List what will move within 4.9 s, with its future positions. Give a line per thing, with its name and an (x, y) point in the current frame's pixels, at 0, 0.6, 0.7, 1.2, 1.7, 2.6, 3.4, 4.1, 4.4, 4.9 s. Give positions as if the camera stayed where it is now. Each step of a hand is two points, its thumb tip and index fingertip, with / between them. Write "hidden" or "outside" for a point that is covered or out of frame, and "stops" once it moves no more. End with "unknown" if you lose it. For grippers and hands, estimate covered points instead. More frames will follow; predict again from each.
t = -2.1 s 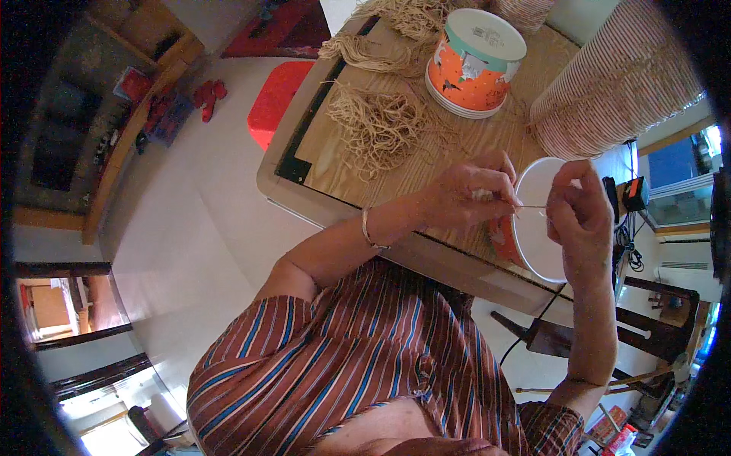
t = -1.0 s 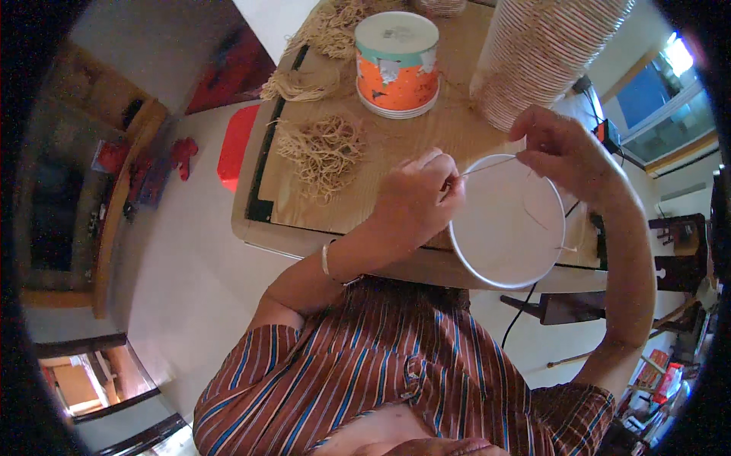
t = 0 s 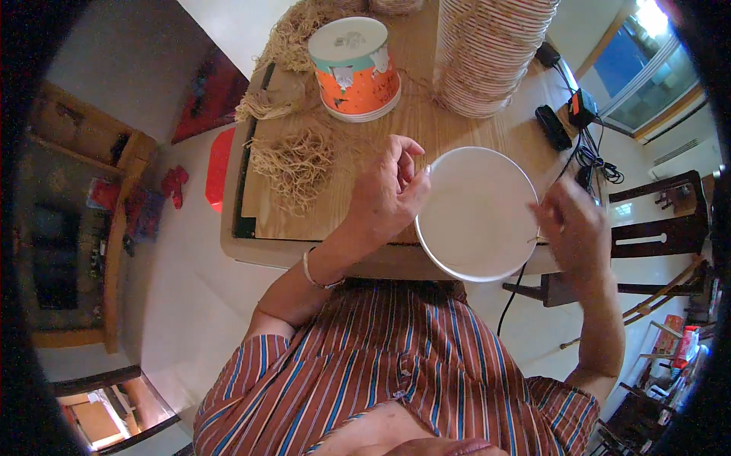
orange Halloween paper bucket: (476, 214) (485, 218) (486, 219) (601, 148) hidden hidden hidden hidden hidden hidden
left hand: (422, 169)/(416, 164) (432, 171)/(421, 174) (432, 179)/(423, 180) (524, 113)/(530, 76) unknown
right hand: (536, 203)/(555, 206) (536, 224)/(543, 245) (536, 230)/(540, 246) (613, 189)/(609, 187) unknown

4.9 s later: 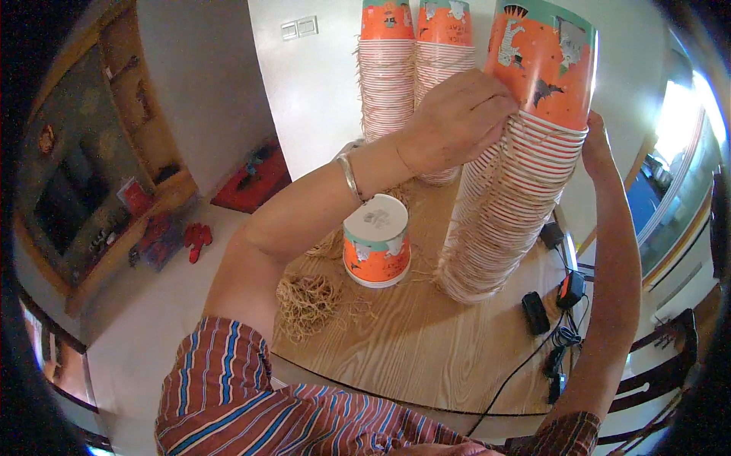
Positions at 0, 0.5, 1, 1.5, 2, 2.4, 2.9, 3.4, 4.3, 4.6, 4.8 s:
left hand: (501, 122)/(517, 108) (529, 166)/(534, 152) (531, 159)/(543, 139) (526, 160)/(539, 140) (526, 166)/(541, 148) (530, 167)/(546, 152) (528, 173)/(546, 160) (475, 204)/(501, 191) (376, 231)/(366, 187) (395, 248)/(389, 188) (398, 243)/(392, 184)
right hand: (572, 109)/(562, 104) (590, 188)/(585, 170) (549, 180)/(550, 139) (567, 179)/(578, 163) (560, 181)/(559, 158) (579, 177)/(572, 149) (591, 180)/(589, 156) (582, 203)/(582, 198) (410, 349)/(412, 342) (411, 323)/(413, 321) (411, 303)/(413, 300)

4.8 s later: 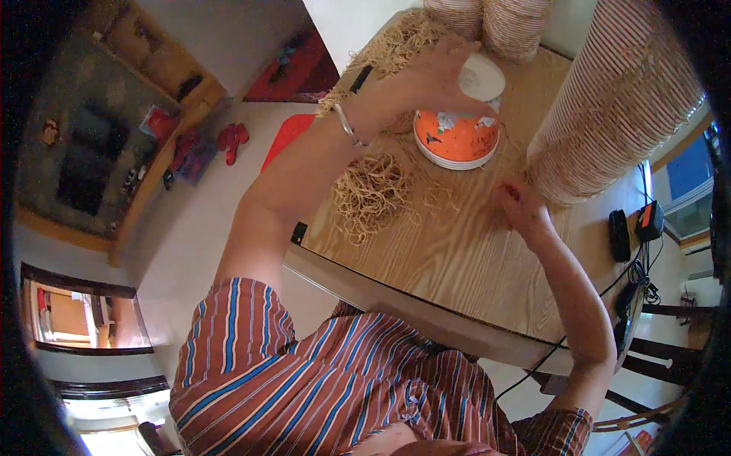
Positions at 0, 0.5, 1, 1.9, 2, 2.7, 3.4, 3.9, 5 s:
orange Halloween paper bucket: (461, 114) (447, 96) (440, 83) (440, 186) (449, 193) (551, 249) (515, 249) (475, 257) (503, 262)
short stack of orange paper buckets: (456, 154) (458, 148) (449, 142) (448, 112) stops
piece of tan twine: hidden hidden hidden hidden hidden hidden hidden (366, 164) (410, 185)
left hand: (486, 117)/(473, 45) (447, 72)/(438, 27) (449, 60)/(428, 11) (336, 119)/(403, 118) (342, 127)/(410, 125) (401, 259)/(405, 250) (354, 184)/(358, 177) (359, 168)/(359, 158) (394, 216)/(395, 203)
right hand: (493, 195)/(495, 192) (485, 144)/(482, 146) (478, 140)/(474, 142) (536, 159)/(530, 130) (544, 160)/(537, 132) (585, 197)/(575, 181) (534, 191)/(526, 170) (469, 261)/(457, 249) (431, 175)/(417, 183)

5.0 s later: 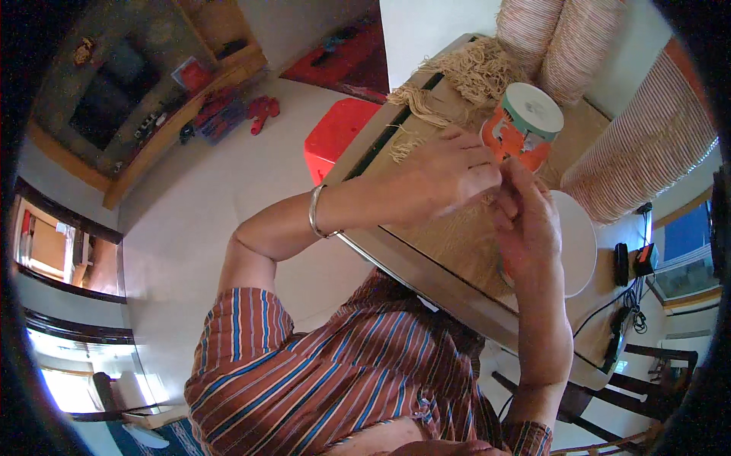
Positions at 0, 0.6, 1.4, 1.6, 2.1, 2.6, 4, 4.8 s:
piece of tan twine: (503, 169) (516, 175) (564, 156) (593, 162) (573, 213) (554, 259) (548, 259) (545, 260)
left hand: (483, 191)/(487, 180) (498, 192)/(500, 180) (455, 162)/(457, 155) (450, 162)/(455, 155) (576, 185)/(587, 164) (562, 207)/(558, 203) (577, 196)/(545, 217) (568, 222)/(553, 227)
right hand: (520, 165)/(507, 169) (524, 170)/(508, 174) (684, 167)/(682, 125) (699, 171)/(697, 134) (625, 191)/(612, 191) (585, 232)/(584, 222) (573, 243)/(570, 245) (571, 238)/(571, 238)

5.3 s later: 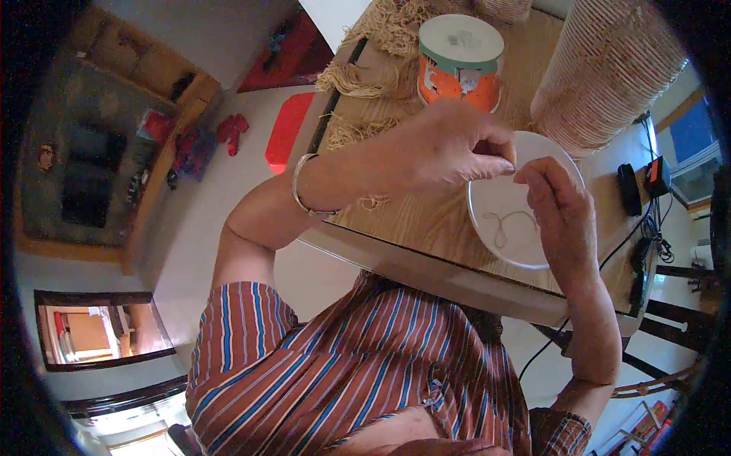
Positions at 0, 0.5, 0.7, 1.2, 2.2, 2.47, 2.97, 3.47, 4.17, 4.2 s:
orange Halloween paper bucket: (522, 202) (522, 202) (522, 202) (522, 202) (522, 202) (532, 215) (532, 218) stops
piece of tan twine: (505, 217) (509, 222) (508, 222) (505, 226) (503, 230) (502, 229) (499, 231) stops
left hand: (503, 177)/(501, 166) (507, 184)/(504, 173) (508, 183)/(505, 172) (500, 186)/(508, 174) (486, 165)/(493, 152) (480, 168)/(495, 150) (473, 193)/(491, 165) (471, 201)/(491, 170) (464, 210)/(480, 176) (464, 210)/(479, 179)
right hand: (531, 177)/(524, 183) (529, 192)/(530, 185) (529, 191)/(531, 184) (523, 190)/(520, 195) (510, 196)/(512, 199) (502, 193)/(501, 198) (500, 200)/(496, 205) (496, 204)/(493, 209) (487, 200)/(487, 204) (487, 200)/(486, 205)

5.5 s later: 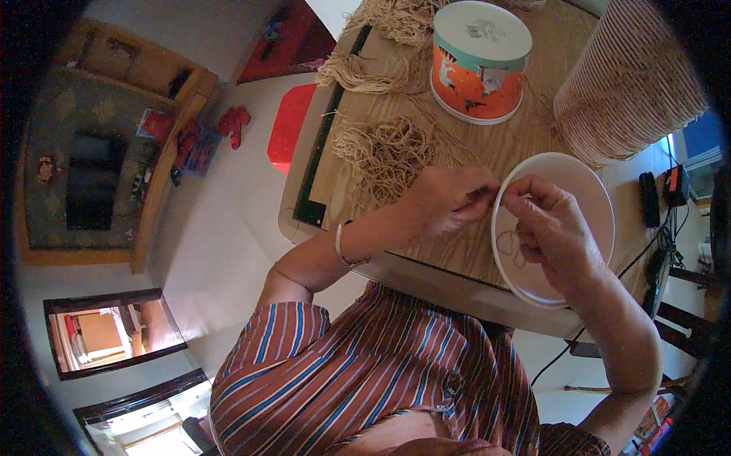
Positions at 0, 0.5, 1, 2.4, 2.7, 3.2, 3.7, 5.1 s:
orange Halloween paper bucket: (552, 230) (554, 229) (544, 209) (548, 190) stops
piece of tan twine: (511, 239) (490, 179) (521, 169) (523, 181) (524, 184) (517, 169) (521, 168) (526, 175)
left hand: (483, 202)/(493, 189) (460, 153)/(466, 148) (533, 161)/(534, 149) (513, 204)/(515, 195) (511, 196)/(514, 186) (505, 180)/(503, 170) (510, 175)/(511, 161) (515, 178)/(518, 167)
right hand: (510, 198)/(506, 203) (510, 206)/(509, 208) (521, 202)/(516, 183) (528, 163)/(531, 184) (527, 172)/(526, 191) (522, 177)/(523, 182) (529, 178)/(531, 175) (536, 172)/(534, 182)

